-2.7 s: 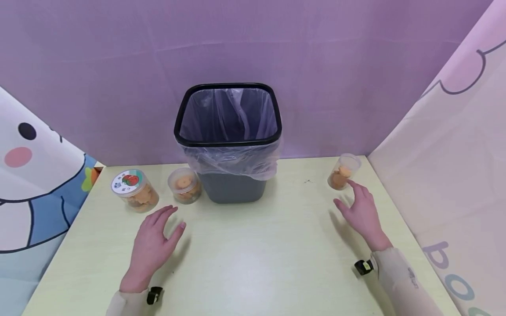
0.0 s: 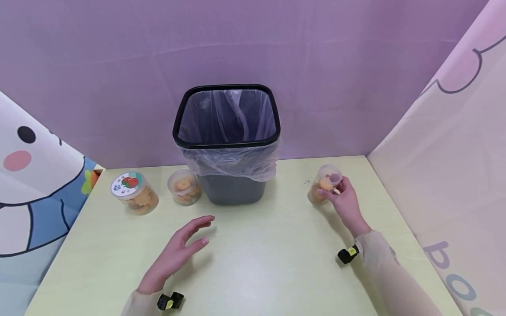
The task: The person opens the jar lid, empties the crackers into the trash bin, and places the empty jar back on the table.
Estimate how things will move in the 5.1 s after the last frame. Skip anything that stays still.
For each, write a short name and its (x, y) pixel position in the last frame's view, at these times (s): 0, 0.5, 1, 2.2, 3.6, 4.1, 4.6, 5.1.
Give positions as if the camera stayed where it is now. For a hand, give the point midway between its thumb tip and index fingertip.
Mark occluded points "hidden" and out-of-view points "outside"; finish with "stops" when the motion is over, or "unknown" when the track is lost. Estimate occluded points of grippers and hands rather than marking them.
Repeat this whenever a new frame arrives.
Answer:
small clear plastic jar: (324, 185) (307, 200) (290, 218) (258, 238) stops
clear round jar lid: (330, 175) (312, 189) (293, 209) (259, 233) stops
bunch of orange crackers: (323, 189) (307, 202) (290, 219) (259, 238) stops
left hand: (209, 228) (215, 232) (224, 235) (251, 236) (258, 233) stops
right hand: (324, 182) (307, 198) (288, 217) (256, 241) stops

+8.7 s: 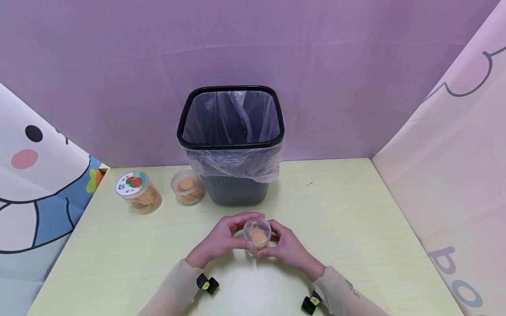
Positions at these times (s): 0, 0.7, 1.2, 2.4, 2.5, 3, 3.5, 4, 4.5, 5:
clear round jar lid: (257, 232) (256, 231) (257, 231) (257, 231) (257, 231) (256, 230) (250, 226) (235, 223) (222, 223) (223, 226)
left hand: (257, 231) (257, 230) (257, 230) (258, 232) (258, 232) (257, 231) (251, 226) (236, 223) (223, 223) (225, 228)

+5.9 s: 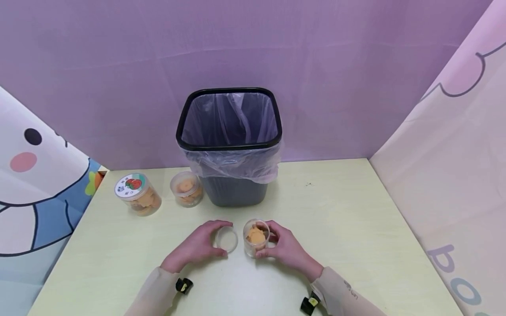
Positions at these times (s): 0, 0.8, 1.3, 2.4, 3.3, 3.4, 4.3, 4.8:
left hand: (228, 241) (226, 233) (205, 209) (182, 152) (187, 134) (188, 133) (183, 128) (182, 130)

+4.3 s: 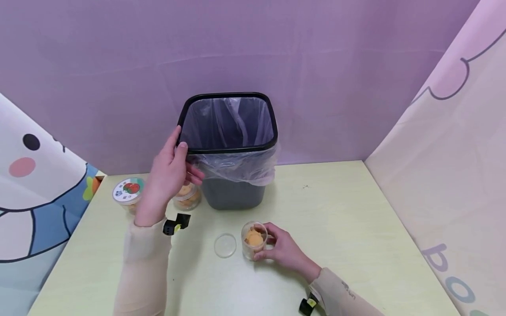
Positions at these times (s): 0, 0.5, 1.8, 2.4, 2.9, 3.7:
small clear plastic jar: (255, 241) (254, 240) (295, 199) (306, 165) (304, 138) (287, 111)
bunch of orange crackers: (254, 239) (254, 239) (295, 199) (307, 165) (305, 140) (291, 115)
right hand: (252, 244) (251, 242) (293, 199) (304, 165) (303, 137) (286, 115)

